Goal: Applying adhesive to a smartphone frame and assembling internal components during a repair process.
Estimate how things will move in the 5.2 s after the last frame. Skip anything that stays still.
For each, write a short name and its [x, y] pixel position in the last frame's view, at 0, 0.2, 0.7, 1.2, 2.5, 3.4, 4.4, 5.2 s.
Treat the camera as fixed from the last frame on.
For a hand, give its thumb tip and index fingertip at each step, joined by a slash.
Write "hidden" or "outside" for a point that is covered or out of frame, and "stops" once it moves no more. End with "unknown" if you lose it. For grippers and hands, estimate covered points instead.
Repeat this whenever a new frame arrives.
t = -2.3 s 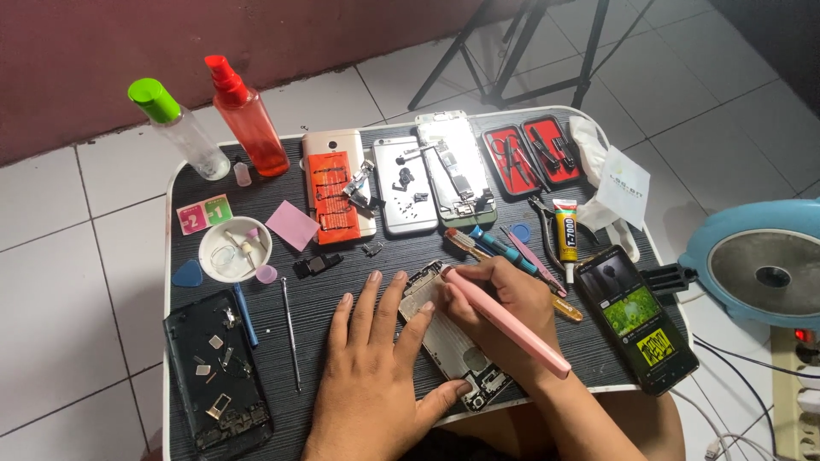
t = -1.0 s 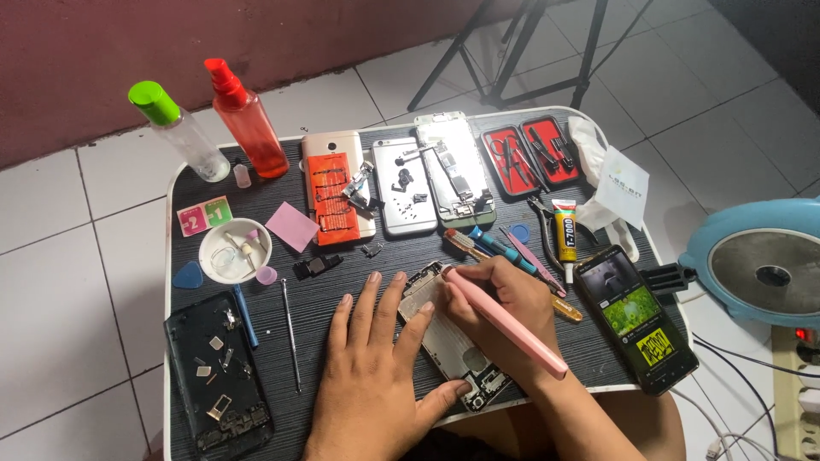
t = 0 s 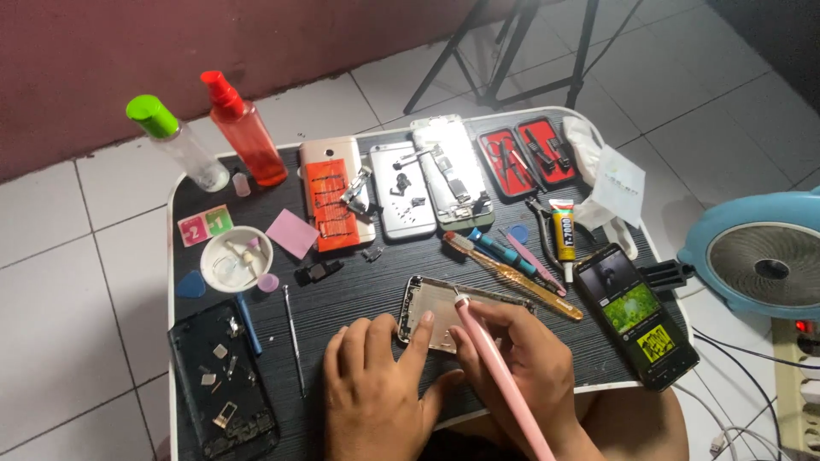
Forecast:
pink pen-shaped rotary tool: [502, 378] [491, 366] [481, 344] stops
left hand: [456, 374]/[427, 318] [443, 380]/[430, 332] [432, 375]/[420, 320] [432, 376]/[420, 319] [432, 381]/[422, 323] [431, 372]/[420, 319] stops
right hand: [456, 343]/[475, 309] [453, 342]/[459, 303] [436, 335]/[439, 301] [432, 334]/[436, 301] [433, 338]/[438, 302] stops

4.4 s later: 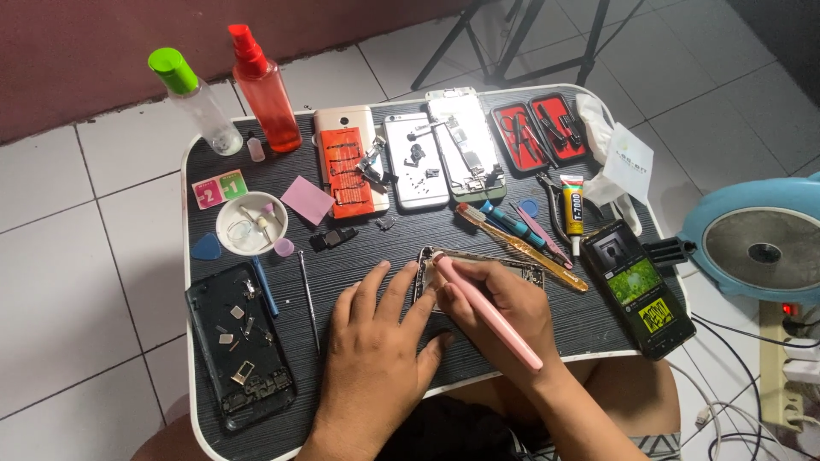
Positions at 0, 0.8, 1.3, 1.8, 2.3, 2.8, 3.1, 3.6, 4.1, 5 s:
pink pen-shaped rotary tool: [488, 310] [488, 312] [489, 313] [488, 312] [489, 311] [492, 314] [488, 314] [554, 343] [508, 348] [491, 339]
open metal smartphone frame: [478, 287] [479, 288] [480, 288] [480, 287] [481, 285] [481, 289] [483, 289] [481, 303] [470, 308] [465, 300]
left hand: [441, 341]/[431, 288] [444, 340]/[431, 286] [442, 340]/[432, 284] [443, 339]/[432, 285] [446, 339]/[433, 285] [447, 342]/[433, 287] [447, 344]/[435, 287] [448, 333]/[438, 242] [445, 359]/[404, 295] [432, 378]/[413, 312]
right hand: [443, 299]/[454, 267] [446, 299]/[455, 266] [447, 301]/[455, 266] [444, 299]/[454, 267] [446, 298]/[454, 264] [448, 303]/[455, 269] [444, 302]/[454, 267] [523, 308]/[531, 280] [469, 341]/[462, 304] [454, 343]/[449, 309]

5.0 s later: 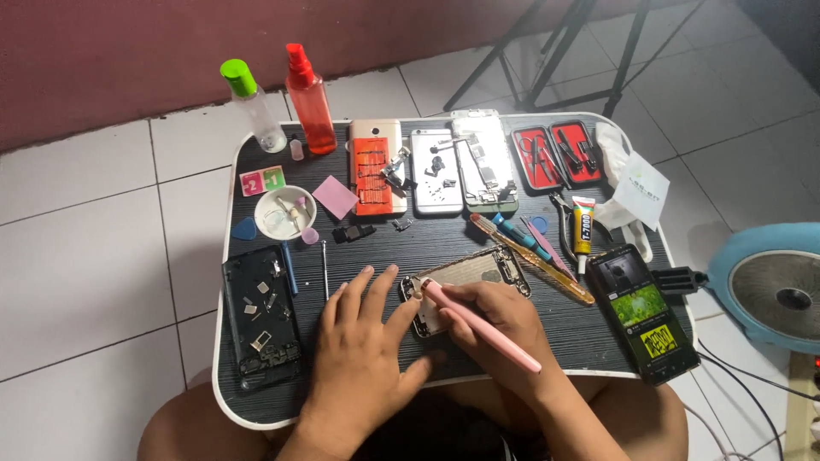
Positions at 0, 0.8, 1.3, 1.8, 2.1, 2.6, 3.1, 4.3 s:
pink pen-shaped rotary tool: [482, 327] [480, 322] [484, 319] [488, 319] [488, 319] [491, 319] [492, 321] [497, 320]
left hand: [427, 360]/[415, 297] [427, 326]/[419, 290] [430, 325]/[422, 290] [431, 326]/[423, 291] [431, 326]/[424, 290] [431, 325]/[425, 287] [439, 328]/[427, 290] [443, 326]/[425, 289]
right hand: [448, 326]/[446, 295] [447, 319]/[453, 287] [446, 313]/[452, 285] [450, 309]/[454, 285] [451, 311]/[457, 284] [450, 308]/[457, 283] [453, 307]/[461, 283] [458, 309]/[469, 282]

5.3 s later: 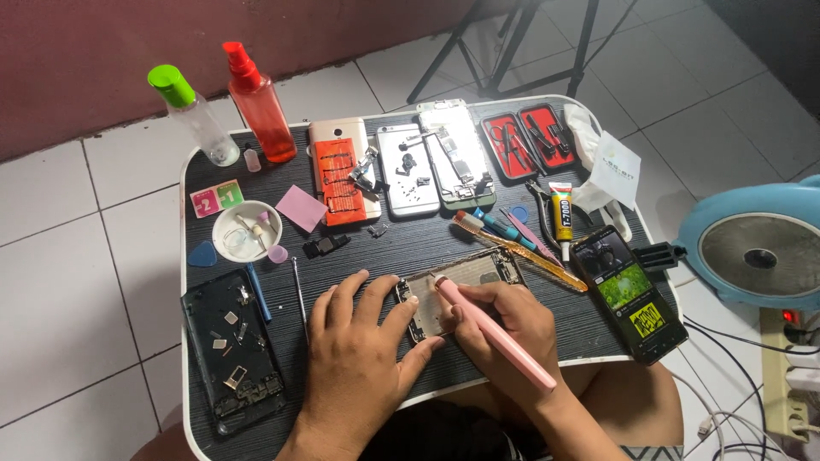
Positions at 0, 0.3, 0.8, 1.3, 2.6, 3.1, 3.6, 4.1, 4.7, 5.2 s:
pink pen-shaped rotary tool: [495, 332] [494, 331] [494, 331] [493, 331] [480, 345] stops

